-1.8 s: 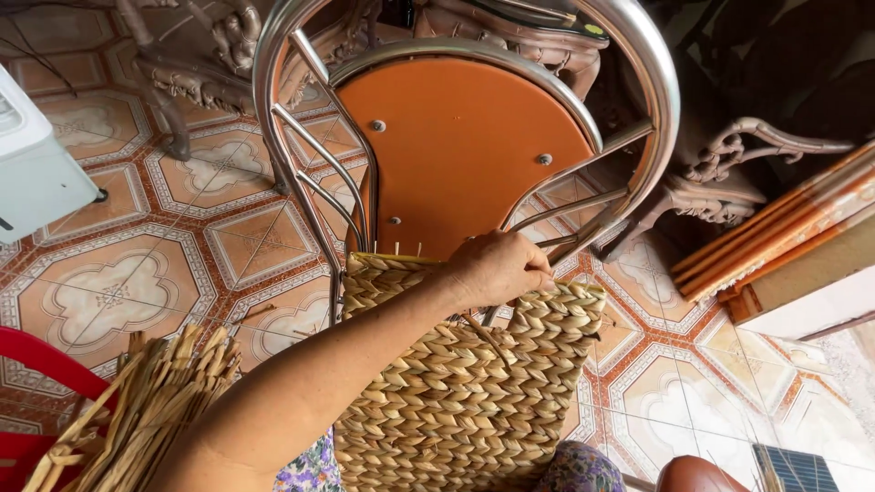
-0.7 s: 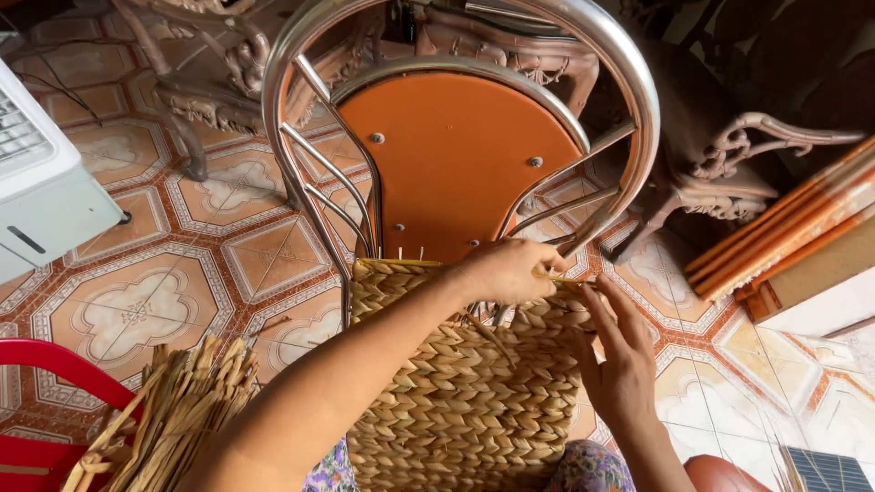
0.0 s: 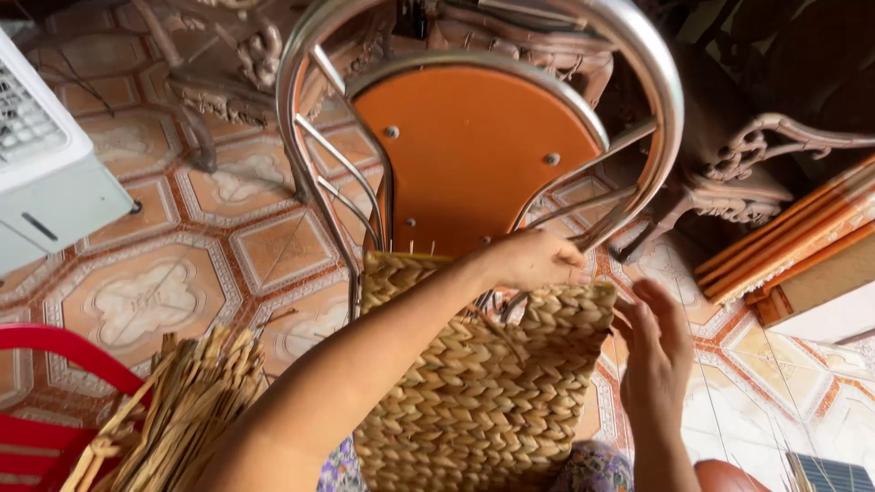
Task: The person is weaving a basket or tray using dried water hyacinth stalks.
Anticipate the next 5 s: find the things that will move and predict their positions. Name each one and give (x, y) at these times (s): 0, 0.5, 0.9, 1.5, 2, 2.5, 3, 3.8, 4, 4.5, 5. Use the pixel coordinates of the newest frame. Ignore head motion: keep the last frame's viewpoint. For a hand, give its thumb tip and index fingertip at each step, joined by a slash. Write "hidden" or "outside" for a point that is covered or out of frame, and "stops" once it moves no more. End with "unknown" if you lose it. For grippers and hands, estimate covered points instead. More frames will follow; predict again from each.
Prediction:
woven water hyacinth panel: (472, 380) (481, 385) (480, 382) (475, 389) (483, 397) (514, 410) (577, 397) (484, 489) outside stops
left hand: (585, 284)/(585, 272) (569, 315)/(553, 298) (567, 314)/(555, 296) (410, 214)/(424, 212) (414, 252)/(427, 253) (340, 388)/(384, 385) (362, 343)/(370, 332) (365, 356)/(368, 344) (368, 453)/(373, 445) (510, 460)/(502, 450) (502, 459)/(492, 451)
right hand: (633, 306)/(624, 288) (603, 307)/(597, 299) (601, 302)/(594, 286) (627, 347)/(605, 336) (629, 359)/(609, 330) (695, 405)/(678, 354) outside outside outside outside outside

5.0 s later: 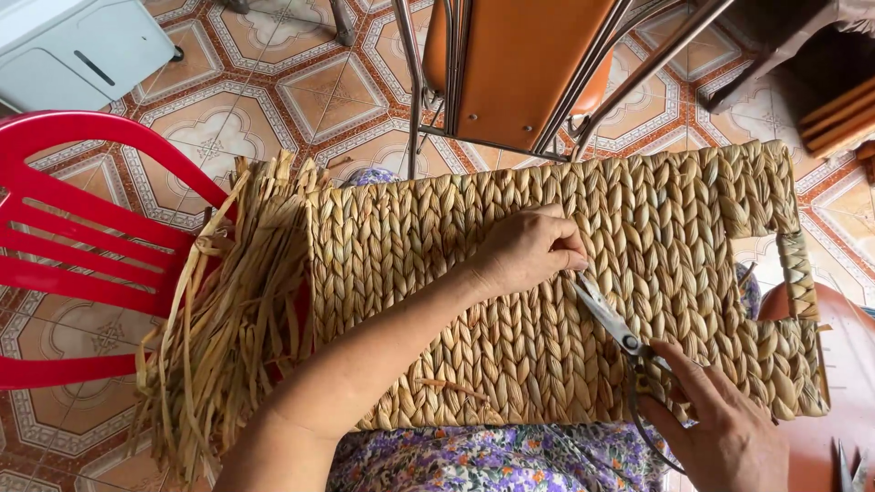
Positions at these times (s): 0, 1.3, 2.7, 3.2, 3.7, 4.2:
scissors with shiny blades: (632, 344) (585, 426) (471, 267) (431, 274) (726, 326) (742, 271)
left hand: (584, 266)/(573, 261) (456, 386)/(454, 362) (390, 198)/(388, 197) (359, 173)/(361, 169) (575, 177)/(570, 151) (692, 190)/(671, 187)
right hand: (639, 402)/(662, 343) (633, 482)/(620, 416) (494, 318)/(495, 258) (455, 320)/(457, 266) (698, 383)/(733, 328) (705, 325)/(745, 274)

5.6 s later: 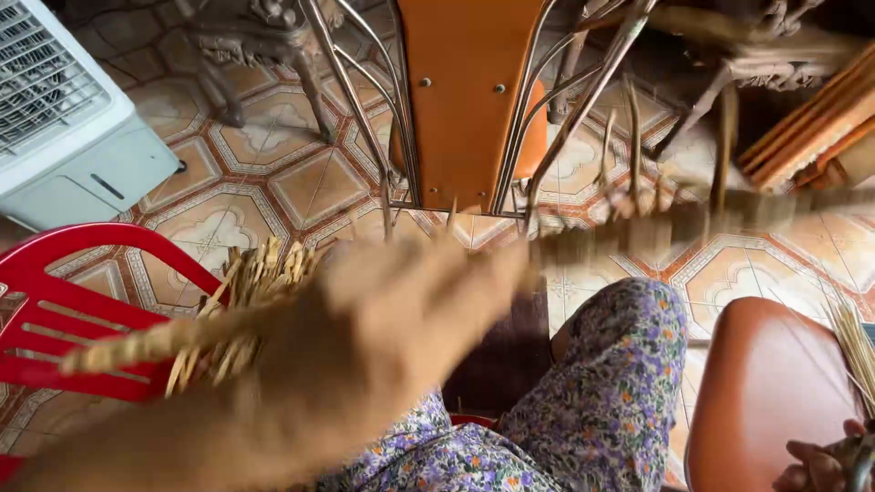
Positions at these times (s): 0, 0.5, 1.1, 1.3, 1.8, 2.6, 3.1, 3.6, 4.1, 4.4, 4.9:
woven water hyacinth panel: (506, 267) (492, 350) (506, 331) stops
scissors with shiny blades: (861, 458) outside outside outside outside outside outside (710, 428) (694, 402) (713, 385) (703, 376)
bunch of dried stalk ends: hidden (601, 425) (530, 442) (571, 370) (555, 377) (683, 376) (719, 409) (680, 296) (690, 309) (683, 283) (676, 281)
left hand: (503, 296)/(501, 257) (454, 447)/(483, 435) (679, 489)/(681, 475) (687, 468)/(686, 471) (684, 454)/(692, 463) (679, 409)/(667, 404) (687, 423)/(687, 426) (653, 314)/(638, 309) (668, 314)/(659, 303) (658, 288)/(651, 274) (685, 291)/(667, 284)
right hand: (831, 416)/(838, 394) outside outside outside outside outside outside (696, 484)/(733, 430) (686, 459)/(713, 401) (701, 441)/(732, 387) (692, 432)/(724, 379)

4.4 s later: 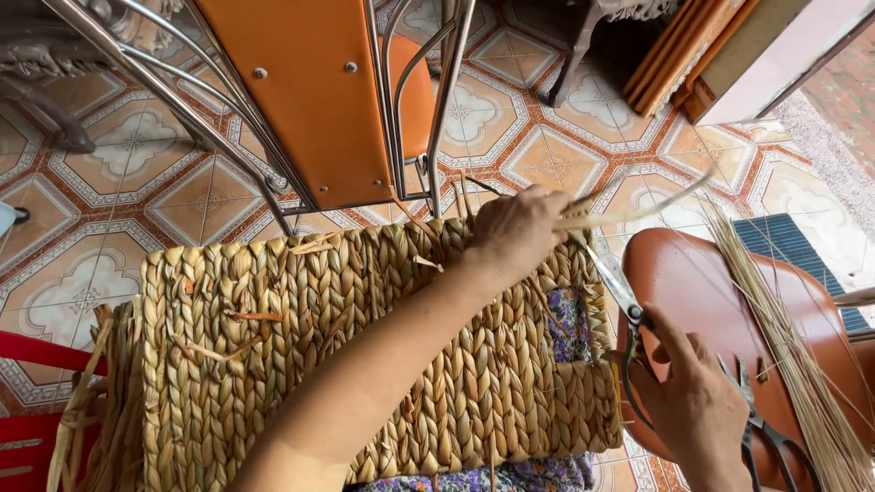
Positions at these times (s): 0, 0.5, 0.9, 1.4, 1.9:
scissors with shiny blades: (633, 313) (623, 306) (658, 331) (574, 353) (586, 361)
bunch of dried stalk ends: (591, 220) (583, 220) (392, 61) (542, 238) (463, 220)
left hand: (566, 232)/(557, 220) (589, 231)/(573, 227) (454, 73)/(451, 94) (545, 262)/(517, 262) (490, 233)/(489, 245)
right hand: (632, 368)/(649, 310) (623, 361)/(641, 305) (638, 376)/(669, 326) (571, 405)/(586, 349) (593, 414)/(597, 352)

